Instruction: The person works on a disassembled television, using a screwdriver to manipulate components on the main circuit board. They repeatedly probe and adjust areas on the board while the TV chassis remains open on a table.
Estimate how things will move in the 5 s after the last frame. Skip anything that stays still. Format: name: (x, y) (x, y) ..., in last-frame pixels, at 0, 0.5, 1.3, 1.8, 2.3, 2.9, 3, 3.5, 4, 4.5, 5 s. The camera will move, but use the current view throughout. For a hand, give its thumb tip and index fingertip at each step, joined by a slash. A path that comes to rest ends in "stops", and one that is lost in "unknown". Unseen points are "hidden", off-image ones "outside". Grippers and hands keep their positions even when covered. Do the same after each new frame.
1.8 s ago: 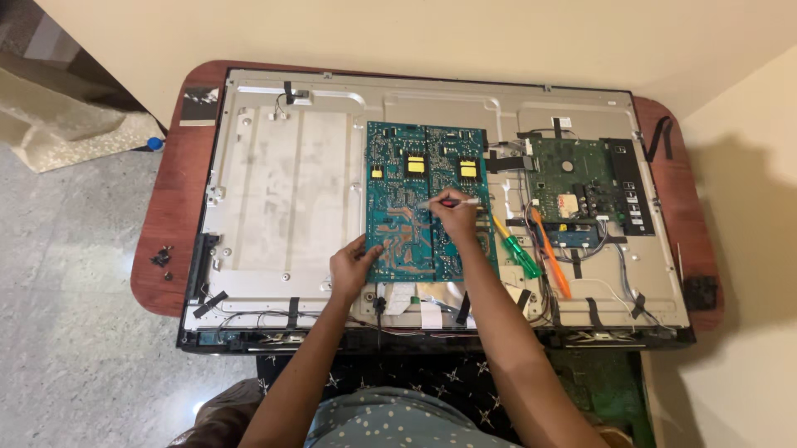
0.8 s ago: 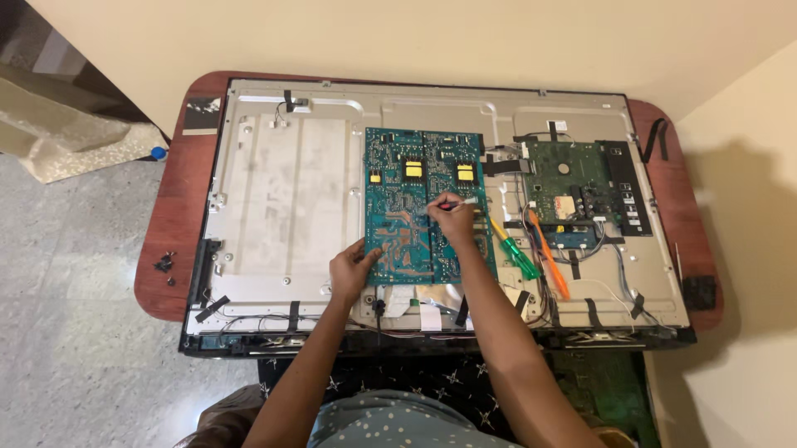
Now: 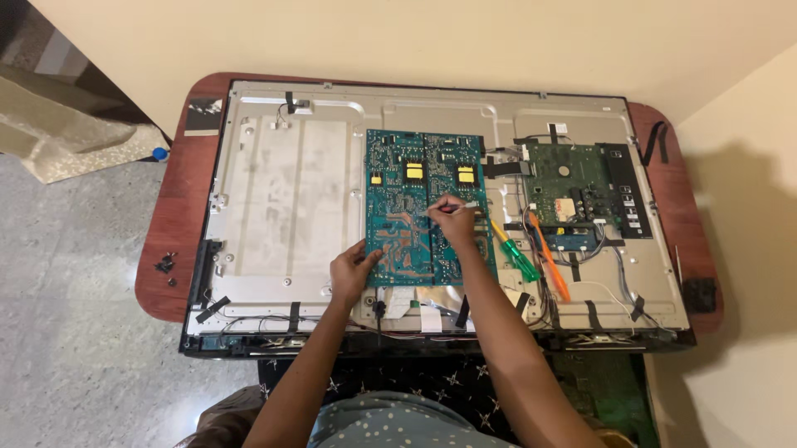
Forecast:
small dark-handled metal screwdriver tool: (448, 209) (445, 205) (447, 204) (446, 207) (439, 201) (442, 203) (439, 196) (437, 213) (436, 203) (435, 196) (439, 207)

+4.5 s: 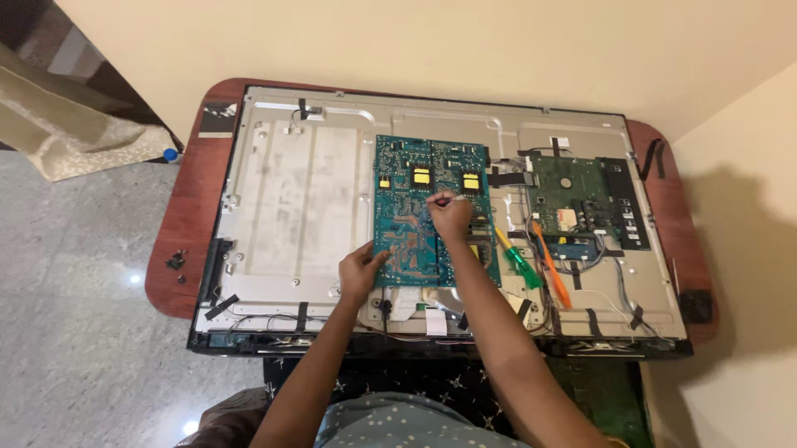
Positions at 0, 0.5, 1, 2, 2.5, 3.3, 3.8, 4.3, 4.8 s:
small dark-handled metal screwdriver tool: (443, 200) (447, 211) (461, 218) (463, 225) (457, 229) (467, 222) (462, 218) hidden hidden
right hand: (430, 202)/(430, 203) (432, 210)/(433, 209) (447, 234)/(455, 203) (439, 231)/(429, 220) (432, 229)/(427, 221) (443, 227)/(428, 215) (437, 226)/(427, 215) (432, 228)/(430, 226) (432, 229)/(432, 231)

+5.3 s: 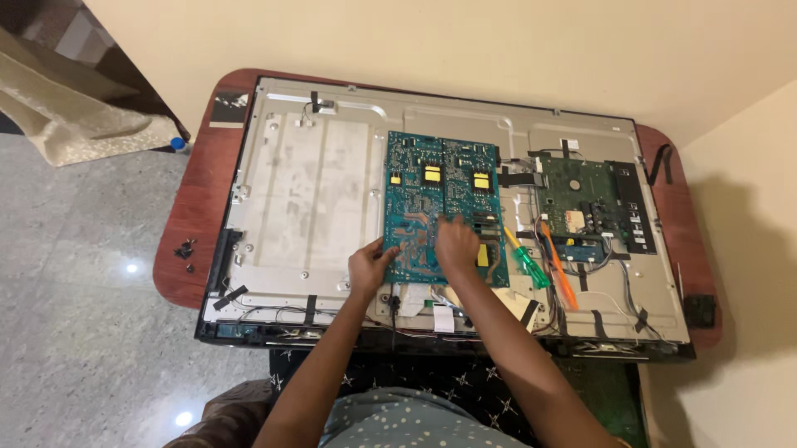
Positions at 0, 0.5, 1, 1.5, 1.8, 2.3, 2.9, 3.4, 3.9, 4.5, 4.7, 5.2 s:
small dark-handled metal screwdriver tool: hidden hidden hidden (454, 220) (426, 216) stops
right hand: (443, 226)/(443, 218) (447, 221)/(440, 217) (448, 226)/(440, 217) (443, 229)/(433, 217) (430, 209)/(418, 196) (427, 204)/(419, 207) (409, 220)/(408, 208) (408, 222)/(407, 217) stops

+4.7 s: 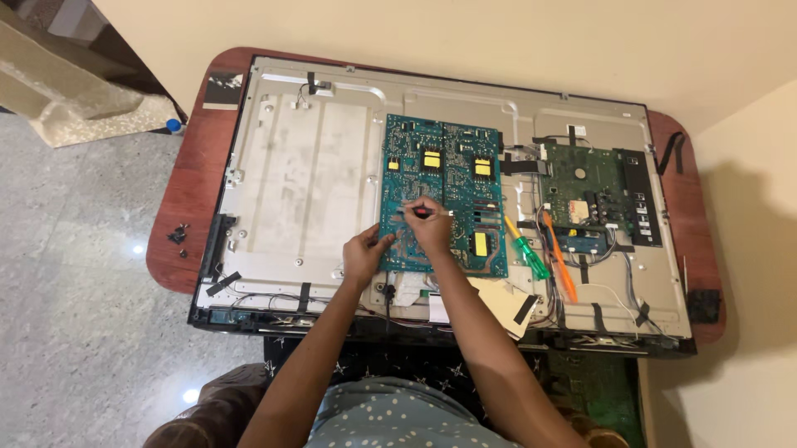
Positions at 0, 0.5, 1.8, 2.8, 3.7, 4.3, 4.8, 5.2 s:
small dark-handled metal screwdriver tool: (422, 212) (419, 212) (446, 225) (432, 231) stops
right hand: (408, 208)/(409, 208) (402, 210)/(405, 208) (436, 229)/(440, 220) (413, 232)/(417, 231) stops

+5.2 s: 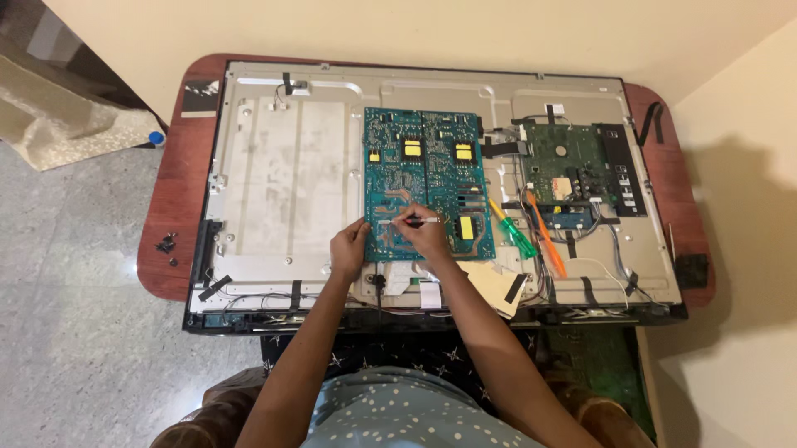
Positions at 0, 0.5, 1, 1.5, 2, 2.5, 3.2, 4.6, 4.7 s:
small dark-handled metal screwdriver tool: (411, 220) (411, 221) (413, 225) (413, 222) (411, 222) (411, 218) (401, 228) (400, 239) (401, 251)
right hand: (398, 222)/(403, 223) (396, 222)/(401, 223) (392, 227)/(397, 226) (395, 224)/(399, 225) (398, 221)/(402, 221) (395, 222)/(399, 221) (390, 230)/(384, 224) (388, 233)/(387, 231) (391, 241)/(388, 236)

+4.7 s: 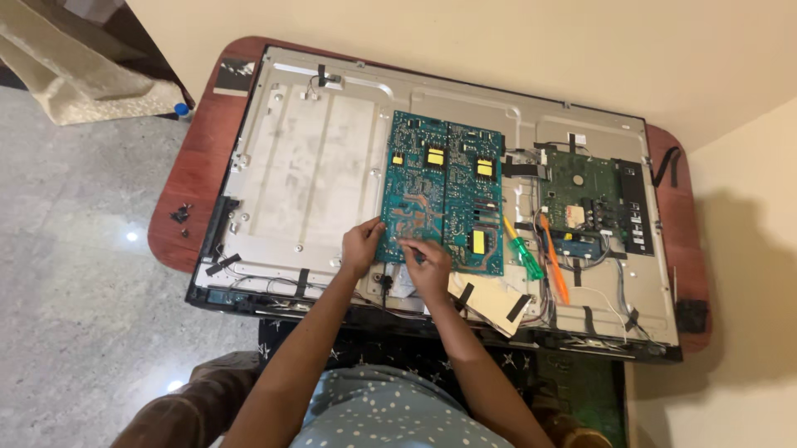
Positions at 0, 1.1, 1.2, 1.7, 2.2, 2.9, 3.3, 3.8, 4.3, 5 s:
small dark-handled metal screwdriver tool: (415, 253) (414, 248) (416, 249) (417, 228) (420, 237) (426, 232) (424, 226) (423, 226) (415, 241) (421, 233)
right hand: (406, 241)/(404, 236) (404, 242)/(402, 235) (406, 243)/(404, 236) (406, 228)/(404, 223) (407, 228)/(404, 223) (411, 230)/(408, 225) (411, 225)/(410, 220) (409, 224)/(407, 219) (400, 231)/(401, 227) (408, 229)/(407, 223)

